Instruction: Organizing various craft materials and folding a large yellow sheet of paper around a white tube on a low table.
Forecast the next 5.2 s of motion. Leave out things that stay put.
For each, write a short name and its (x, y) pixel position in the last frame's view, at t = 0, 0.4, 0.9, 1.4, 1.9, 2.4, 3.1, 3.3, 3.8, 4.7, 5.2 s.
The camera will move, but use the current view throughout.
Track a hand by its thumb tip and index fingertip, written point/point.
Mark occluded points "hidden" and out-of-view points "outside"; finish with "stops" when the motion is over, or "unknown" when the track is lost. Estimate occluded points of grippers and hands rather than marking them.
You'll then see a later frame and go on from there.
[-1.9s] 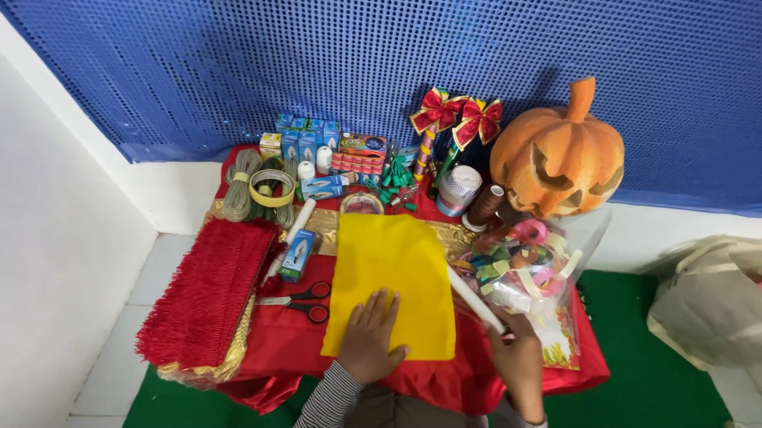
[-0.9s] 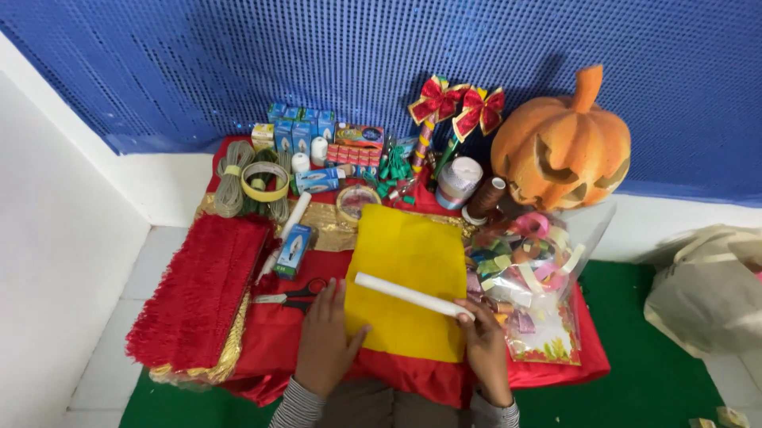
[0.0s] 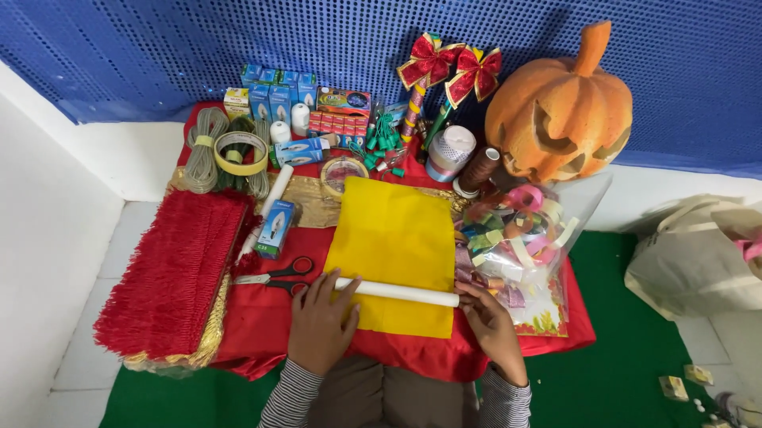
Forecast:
white tube: (396, 292) (393, 296) (393, 296) (389, 297) (392, 304) (384, 311) (388, 312) stops
left hand: (355, 308)/(354, 276) (355, 309)/(353, 279) (357, 311)/(354, 279) (315, 315)/(308, 279) (315, 318)/(315, 285) (314, 317)/(319, 294) (312, 319)/(310, 287) (319, 322)/(326, 293) (317, 313)/(317, 286) stops
right hand: (465, 312)/(457, 285) (477, 218)/(477, 197) (510, 241)/(510, 226) (430, 320)/(431, 297) (432, 321)/(429, 303) (425, 332)/(421, 313) (461, 328)/(454, 313) (458, 339)/(453, 319) (460, 330)/(452, 316) (454, 332)/(451, 313) (445, 332)/(443, 317)

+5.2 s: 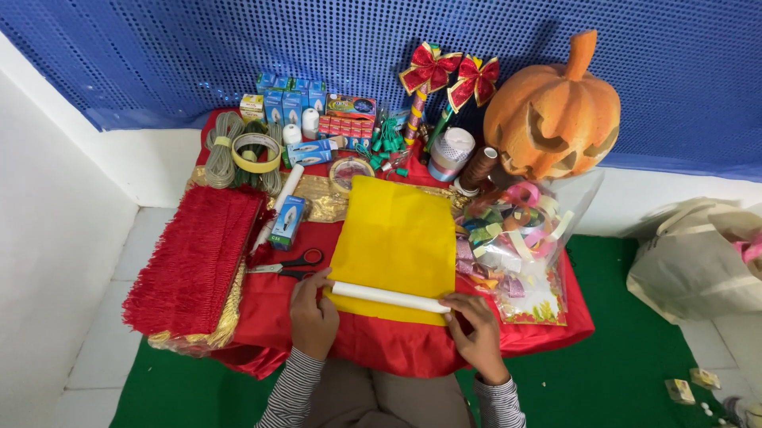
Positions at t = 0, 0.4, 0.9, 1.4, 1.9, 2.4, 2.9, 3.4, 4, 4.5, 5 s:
left hand: (322, 300)/(327, 274) (318, 303)/(326, 277) (312, 308)/(318, 280) (322, 316)/(332, 280) (331, 318)/(337, 283) (329, 314)/(335, 280) (325, 310)/(336, 278) (337, 316)/(337, 279) (359, 319)/(335, 275) (353, 308)/(334, 274) (342, 309)/(329, 268)
right hand: (444, 317)/(442, 302) (446, 316)/(443, 302) (446, 317)/(442, 303) (447, 317)/(443, 302) (452, 322)/(443, 301) (452, 315)/(445, 300) (442, 334)/(437, 312) (440, 319)/(442, 312) (441, 316)/(442, 307) (445, 308)/(450, 300) (445, 308)/(449, 299)

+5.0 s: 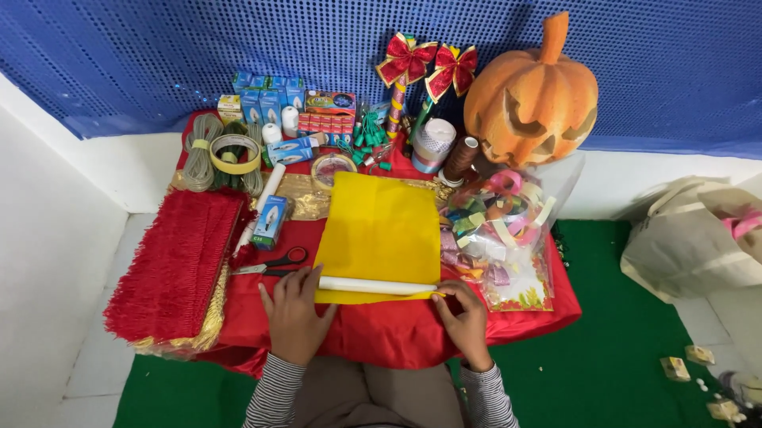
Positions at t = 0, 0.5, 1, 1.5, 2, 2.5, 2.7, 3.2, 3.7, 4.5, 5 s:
left hand: (332, 306)/(316, 265) (347, 302)/(353, 280) (349, 305)/(354, 279) (349, 305)/(355, 280) (349, 305)/(355, 281) (350, 297)/(350, 287) (352, 293)/(348, 292) (354, 294)/(353, 278) (356, 294)/(352, 285) (352, 298)/(352, 288) (353, 299)/(351, 287)
right hand: (433, 299)/(437, 290) (449, 317)/(447, 277) (446, 317)/(444, 275) (445, 317)/(443, 276) (424, 320)/(438, 287) (388, 303)/(392, 289) (394, 295)/(397, 291) (398, 298)/(402, 294) (395, 298)/(395, 284) (379, 300)/(382, 291) (380, 305)/(380, 292)

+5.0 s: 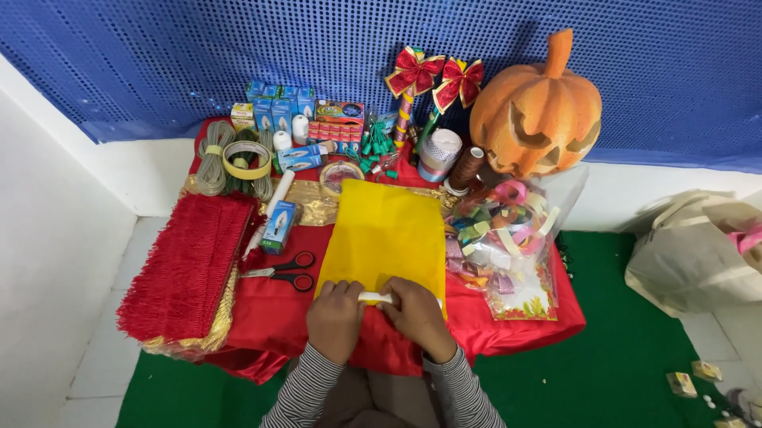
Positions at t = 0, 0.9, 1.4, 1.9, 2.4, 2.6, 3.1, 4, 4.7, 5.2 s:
small strip of tape: (469, 250) (469, 250) (469, 250) (469, 250) (469, 250) (468, 250) (470, 254) (490, 261) (407, 306) (388, 310)
left hand: (359, 303)/(357, 290) (356, 303)/(354, 306) (362, 301)/(359, 303) (357, 298)/(360, 308) (357, 300)/(357, 305) (358, 300)/(357, 303) (357, 299)/(359, 308) (359, 296)/(361, 308) (363, 297)/(360, 304) (371, 301)/(366, 308)
right hand: (385, 309)/(386, 295) (385, 310)/(384, 298) (404, 302)/(394, 290) (485, 256)/(477, 240) (475, 253)/(475, 241) (474, 253)/(474, 245) (475, 261)/(475, 253) (484, 262)/(483, 258) (415, 310)/(415, 308) (398, 312)/(398, 305)

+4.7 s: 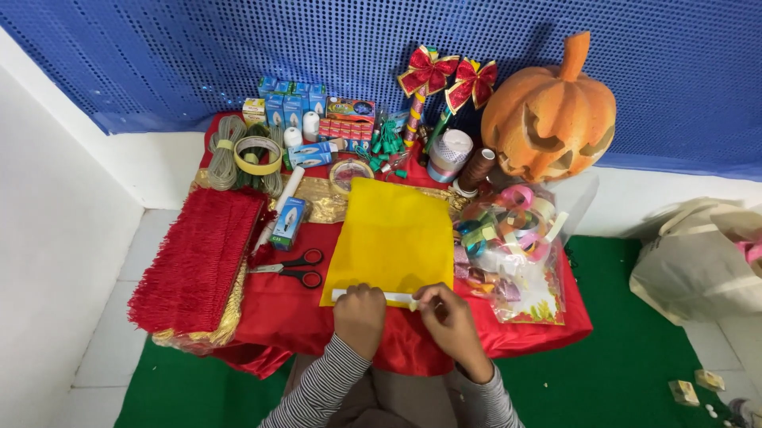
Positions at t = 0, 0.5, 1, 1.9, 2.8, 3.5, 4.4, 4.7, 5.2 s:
small strip of tape: (414, 304) (396, 307) (400, 322) (404, 298) (391, 298) stops
right hand: (421, 309)/(422, 307) (404, 311)/(404, 303) (408, 327)/(411, 321) (415, 301)/(414, 293) (397, 301)/(389, 283) (399, 303)/(395, 295) stops

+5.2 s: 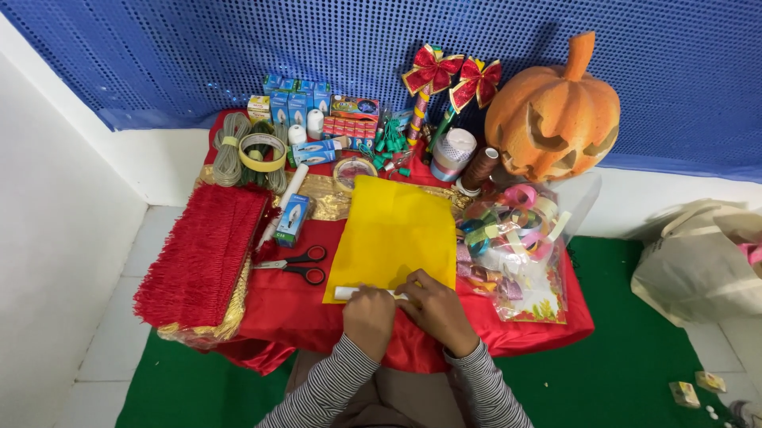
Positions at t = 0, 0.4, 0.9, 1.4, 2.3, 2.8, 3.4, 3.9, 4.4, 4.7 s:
right hand: (402, 304)/(400, 291) (403, 308)/(398, 289) (400, 301)/(397, 290) (400, 297)/(401, 288) (398, 297)/(400, 291) (410, 291)/(406, 288) (408, 290)/(401, 289) (409, 287)/(403, 287) (412, 308)/(408, 301) (405, 310)/(403, 297)

